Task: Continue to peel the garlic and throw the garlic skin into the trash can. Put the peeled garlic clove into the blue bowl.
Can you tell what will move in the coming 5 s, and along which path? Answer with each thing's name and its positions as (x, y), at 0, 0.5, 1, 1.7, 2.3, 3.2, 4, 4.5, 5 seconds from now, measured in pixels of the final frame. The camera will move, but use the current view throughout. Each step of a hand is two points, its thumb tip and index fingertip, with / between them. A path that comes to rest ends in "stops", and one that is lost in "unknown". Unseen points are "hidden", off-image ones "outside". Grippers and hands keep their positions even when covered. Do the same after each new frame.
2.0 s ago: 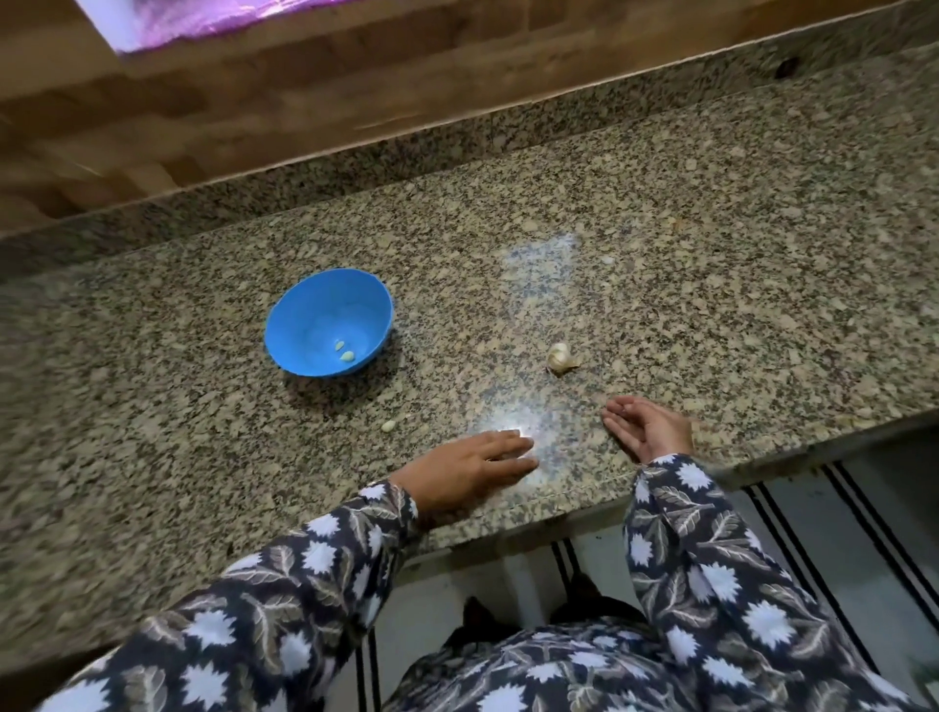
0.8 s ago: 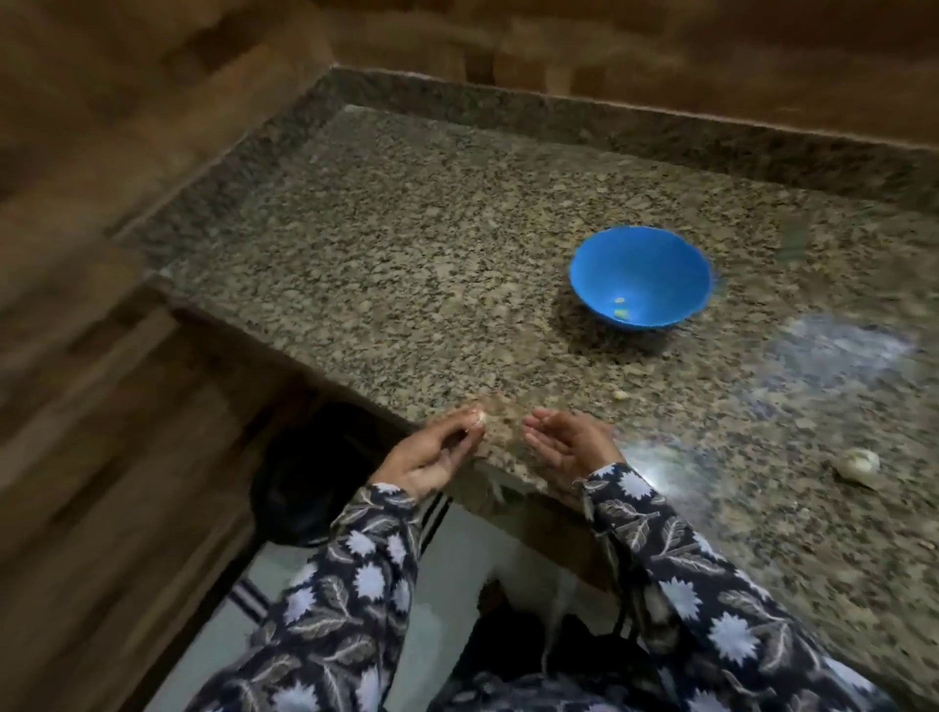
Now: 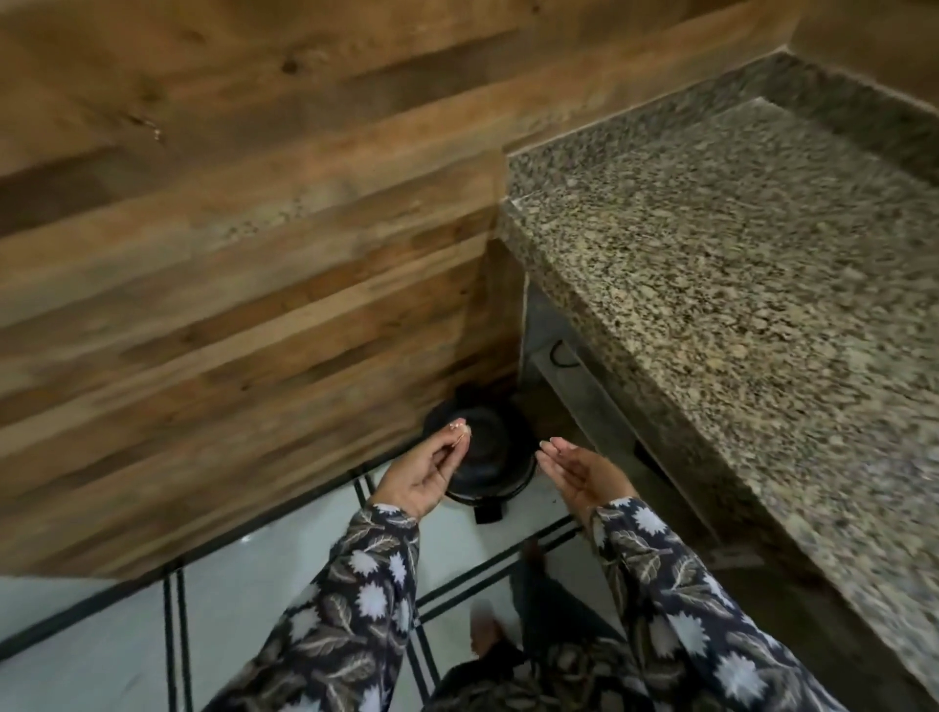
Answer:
bunch of garlic skins: (458, 426) (428, 410) (456, 445) hidden hidden hidden hidden hidden hidden
left hand: (461, 433)/(467, 427) (430, 419)/(435, 411) (453, 452)/(451, 447) (465, 446)/(467, 440) (581, 376)/(596, 368) outside outside outside outside
right hand: (556, 456)/(541, 449) (512, 428)/(504, 424) (491, 431)/(487, 434) (476, 432)/(477, 427) (619, 373)/(603, 364) outside outside outside outside

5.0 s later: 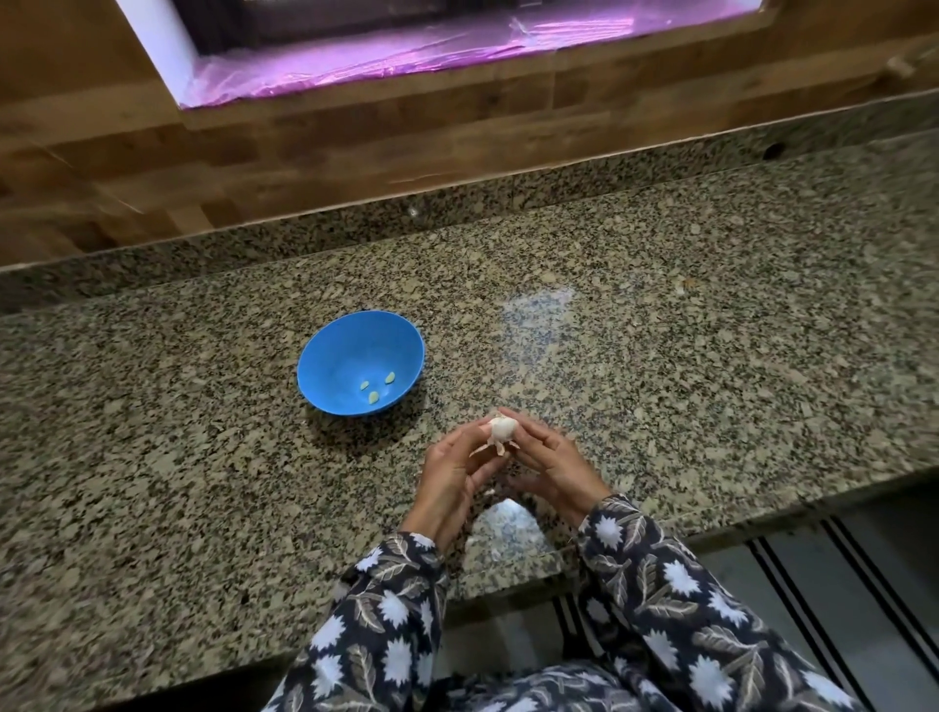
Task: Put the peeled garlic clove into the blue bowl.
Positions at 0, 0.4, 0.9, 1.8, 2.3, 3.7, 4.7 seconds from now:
garlic bulb: (502, 429) (525, 432) (526, 438) (527, 432) (527, 437) (539, 441) (575, 427)
left hand: (494, 429)/(501, 420) (521, 435)/(517, 420) (523, 445)/(524, 430) (531, 437)/(532, 414) (527, 431)/(525, 419) (505, 435)/(500, 418) (471, 454)/(473, 449)
right hand: (507, 433)/(492, 413) (522, 442)/(519, 414) (525, 449)/(525, 426) (531, 430)/(515, 421) (530, 441)/(519, 428) (543, 430)/(535, 429) (566, 429)/(559, 401)

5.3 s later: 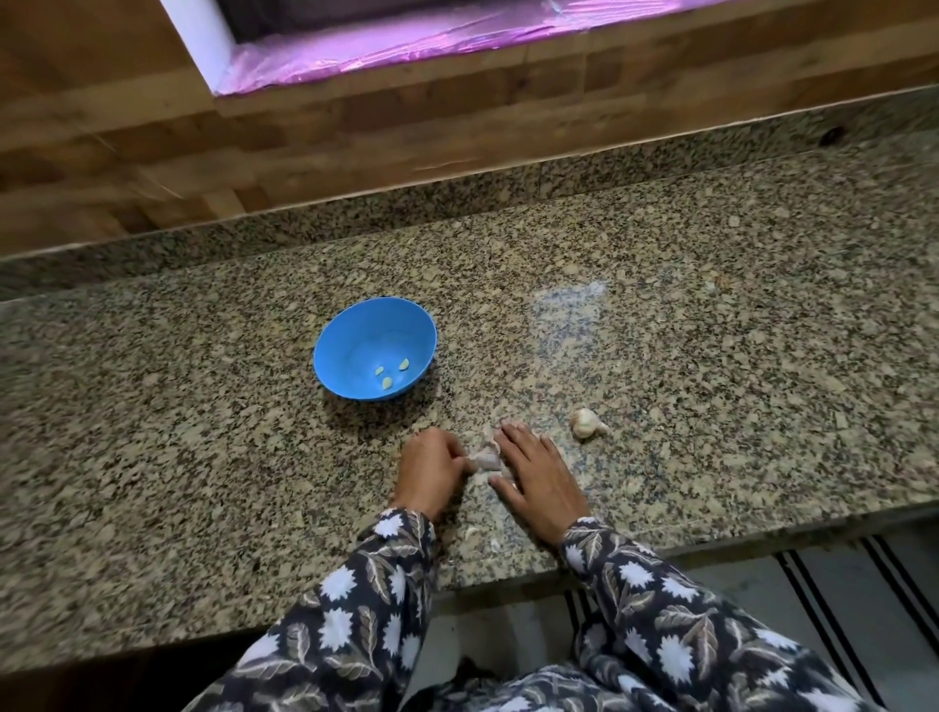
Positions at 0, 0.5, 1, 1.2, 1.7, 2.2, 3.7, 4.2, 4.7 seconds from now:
garlic clove: hidden hidden (487, 464) (496, 459) (508, 458) (510, 459) (505, 449) (484, 445) (496, 446)
left hand: (473, 459)/(467, 459) (485, 462)/(478, 463) (484, 458)/(485, 461) (491, 456)/(500, 458) (508, 461)/(508, 453) (505, 464)/(505, 454) (498, 455)/(502, 438) (482, 449)/(493, 437) (493, 454)/(494, 440)
right hand: (489, 474)/(493, 426) (488, 473)/(493, 426) (505, 452)/(501, 412) (505, 462)/(496, 443) (511, 457)/(508, 444) (516, 461)/(511, 447) (515, 453)/(510, 453) (520, 453)/(521, 447) (502, 446)/(501, 435)

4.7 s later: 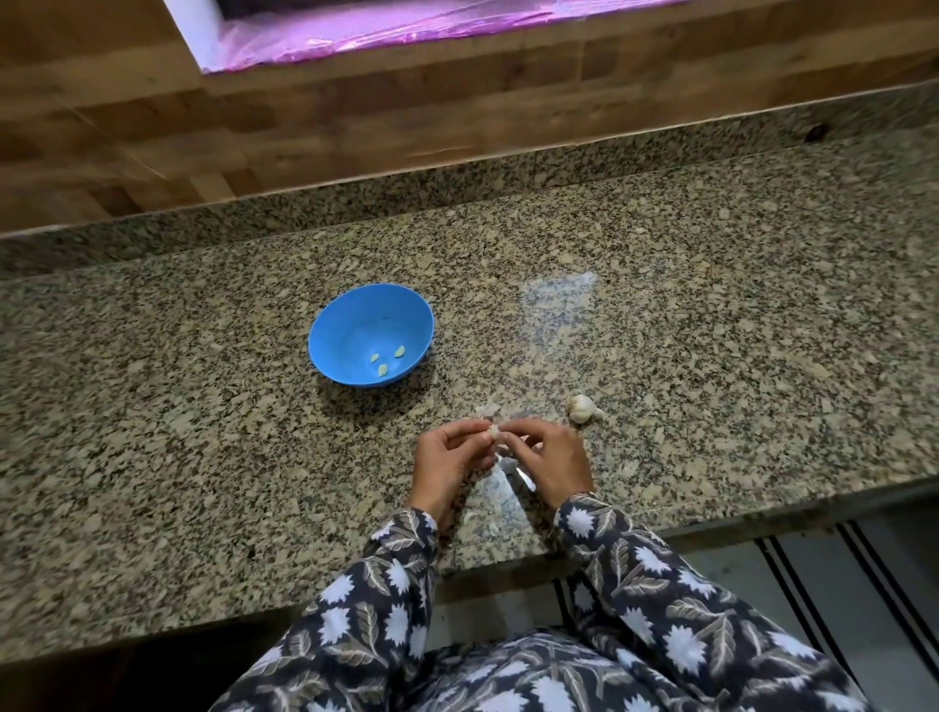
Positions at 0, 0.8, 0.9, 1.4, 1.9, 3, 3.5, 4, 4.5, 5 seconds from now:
garlic clove: (494, 432) (502, 438) (503, 439) (500, 438) (507, 438) (503, 430) (486, 428) (452, 427) (398, 438) (398, 438)
bunch of garlic skins: (489, 411) (489, 411) (489, 411) (489, 411) (489, 411) (489, 411) (489, 411) (489, 411) (497, 435) hidden
thin piece of garlic skin: hidden hidden hidden hidden hidden (515, 426) (520, 429) (517, 437) (550, 454) (538, 469)
left hand: (491, 439)/(492, 425) (499, 443)/(499, 430) (501, 443)/(500, 430) (496, 439)/(500, 431) (512, 448)/(510, 428) (501, 443)/(504, 424) (483, 440)/(486, 421) (451, 436)/(449, 420) (491, 407)/(493, 375) (511, 518)/(522, 492)
right hand: (501, 431)/(499, 420) (502, 439)/(497, 431) (504, 438)/(499, 431) (504, 438)/(499, 438) (512, 437)/(507, 438) (516, 428)/(510, 433) (518, 425)/(520, 431) (522, 434)/(517, 438) (552, 457)/(551, 461) (538, 472)/(552, 463)

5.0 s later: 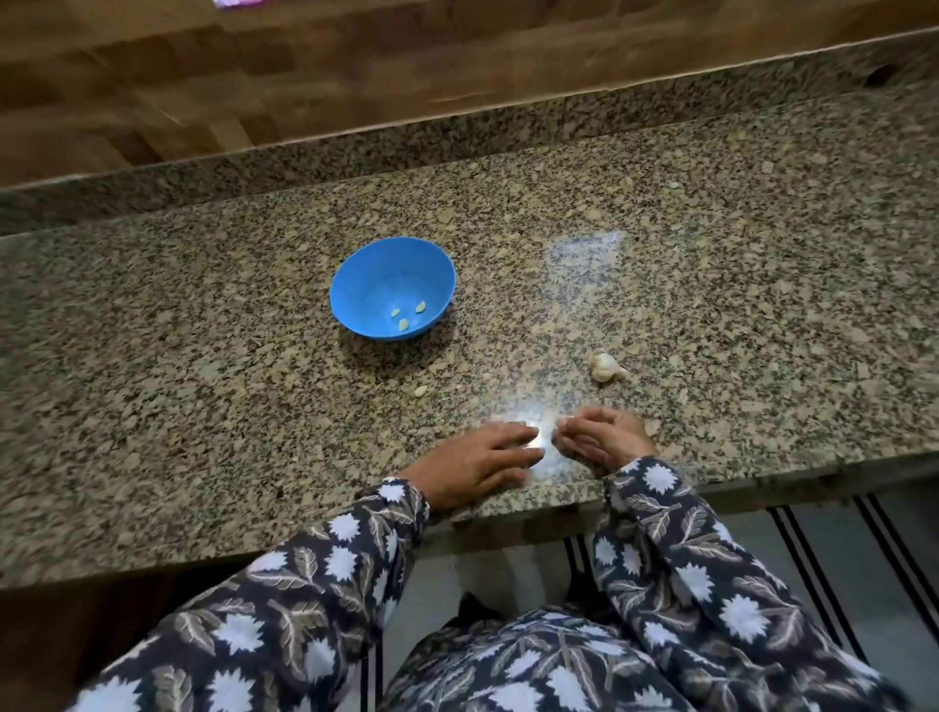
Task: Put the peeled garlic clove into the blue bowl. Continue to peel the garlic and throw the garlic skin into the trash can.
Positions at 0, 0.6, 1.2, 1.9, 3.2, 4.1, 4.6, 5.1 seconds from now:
thin piece of garlic skin: (559, 424) (530, 432) (473, 441) (140, 688) hidden hidden hidden hidden
left hand: (530, 470)/(541, 447) (421, 483)/(471, 474) (391, 464)/(395, 455) outside outside outside outside (295, 506)/(303, 487)
right hand: (559, 428)/(573, 419) (531, 430)/(523, 423) (472, 436)/(462, 431) (137, 682)/(115, 694) (160, 701)/(170, 695) (153, 691)/(169, 674) outside (371, 466)/(366, 456)

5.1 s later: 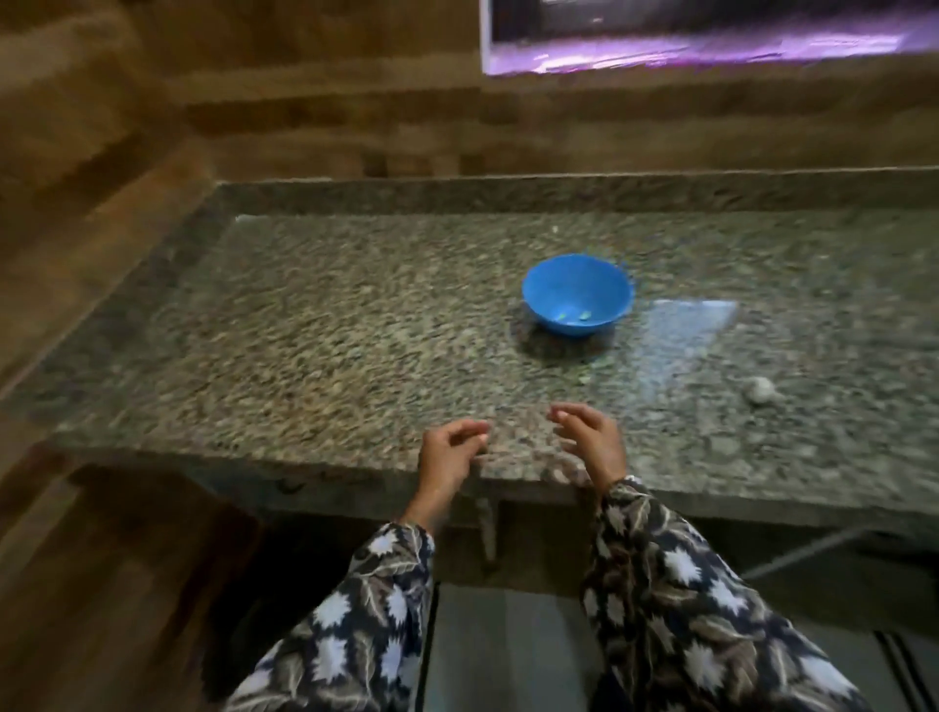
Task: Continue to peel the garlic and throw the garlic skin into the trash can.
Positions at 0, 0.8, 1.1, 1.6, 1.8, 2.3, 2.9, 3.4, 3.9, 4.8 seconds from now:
garlic bulb: (760, 391) (745, 380) (707, 368) (698, 345) (708, 344) (718, 347) (715, 356) (764, 375) (779, 368) (779, 368)
garlic clove: (584, 376) (574, 310) (582, 288) (591, 317) stops
unpeeled garlic clove: hidden hidden hidden hidden hidden hidden hidden (660, 380) (685, 378) (699, 378)
left hand: (480, 443)/(485, 432) (582, 299)/(575, 300) (592, 281)/(586, 276) (691, 353)/(686, 339) (697, 350)/(699, 341) (719, 350)/(709, 338) (700, 352)/(702, 350) (666, 381)/(654, 373) (689, 381)/(681, 370) (703, 382)/(694, 371)
right hand: (557, 420)/(548, 414) (729, 383)/(732, 370) (704, 368)/(694, 363) (700, 352)/(686, 342) (705, 351)/(698, 344) (712, 357)/(706, 354) (711, 366)/(710, 356) (749, 381)/(752, 364) (682, 381)/(679, 378) (704, 381)/(702, 378)

